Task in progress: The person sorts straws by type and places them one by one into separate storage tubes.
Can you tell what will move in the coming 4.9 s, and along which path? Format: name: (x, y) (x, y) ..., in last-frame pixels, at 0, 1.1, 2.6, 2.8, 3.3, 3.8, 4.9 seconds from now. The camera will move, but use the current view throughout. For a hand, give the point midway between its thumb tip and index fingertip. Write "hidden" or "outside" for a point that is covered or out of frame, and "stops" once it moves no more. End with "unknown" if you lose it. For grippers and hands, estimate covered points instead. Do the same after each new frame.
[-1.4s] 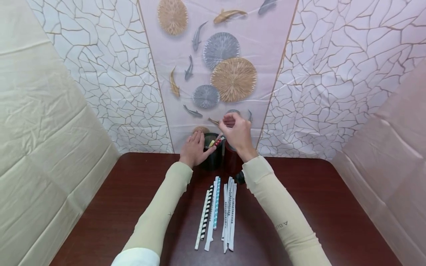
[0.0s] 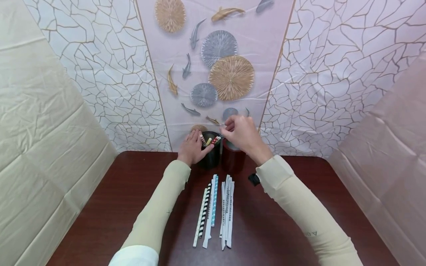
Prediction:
blue and white patterned straw: (214, 201) (214, 201) (216, 202) (218, 202) (220, 201) (223, 198) (230, 187)
right hand: (227, 127) (224, 170) (221, 181) (222, 180) (224, 179) (227, 179) (230, 167)

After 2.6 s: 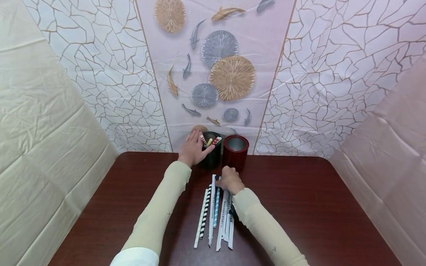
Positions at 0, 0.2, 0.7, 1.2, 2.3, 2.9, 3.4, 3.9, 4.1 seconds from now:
blue and white patterned straw: (217, 203) (219, 203) (221, 201) (224, 199) (231, 188) (232, 174) (233, 153) (229, 132) (226, 125)
right hand: (222, 182) (223, 181) (225, 180) (228, 180) (231, 168) (232, 152) (234, 130) (232, 112) (232, 107)

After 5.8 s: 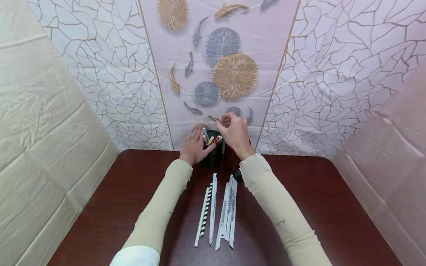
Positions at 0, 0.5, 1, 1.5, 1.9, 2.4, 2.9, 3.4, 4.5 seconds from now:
right hand: (223, 120) (228, 119) (225, 126) (225, 142) (223, 155) (219, 171) (215, 179) (214, 182) (214, 182)

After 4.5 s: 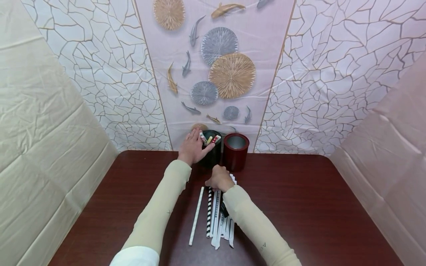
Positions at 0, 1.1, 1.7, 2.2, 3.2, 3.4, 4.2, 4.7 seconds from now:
black and white striped straw: (210, 211) (217, 207) (224, 199) (226, 177) (221, 120) (218, 110) (215, 121) (203, 134)
right hand: (213, 182) (220, 177) (224, 167) (225, 148) (231, 99) (230, 94) (227, 106) (221, 115)

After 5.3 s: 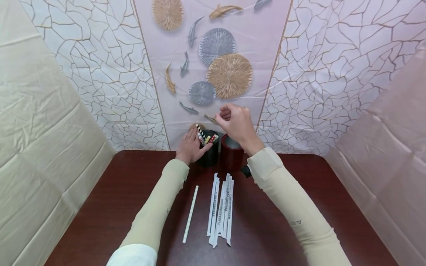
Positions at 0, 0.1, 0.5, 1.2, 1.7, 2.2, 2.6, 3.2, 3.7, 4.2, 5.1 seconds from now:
pale green patterned straw: (190, 214) (190, 214) (190, 214) (190, 214) (190, 214) (190, 214) (190, 214) (190, 216) (193, 216) (200, 216) (219, 196)
right hand: (221, 114) (221, 114) (219, 125) (216, 149) (210, 168) (205, 182) (203, 187) (201, 189) (201, 190) (203, 187) (219, 170)

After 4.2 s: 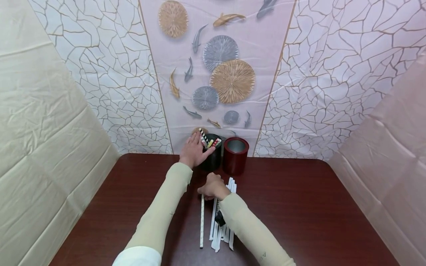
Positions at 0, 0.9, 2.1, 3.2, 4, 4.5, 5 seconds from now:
pale green patterned straw: (202, 219) (222, 199) (222, 133) (216, 134) (205, 136) stops
right hand: (206, 190) (222, 173) (231, 117) (224, 118) (238, 120) (246, 130) (245, 141)

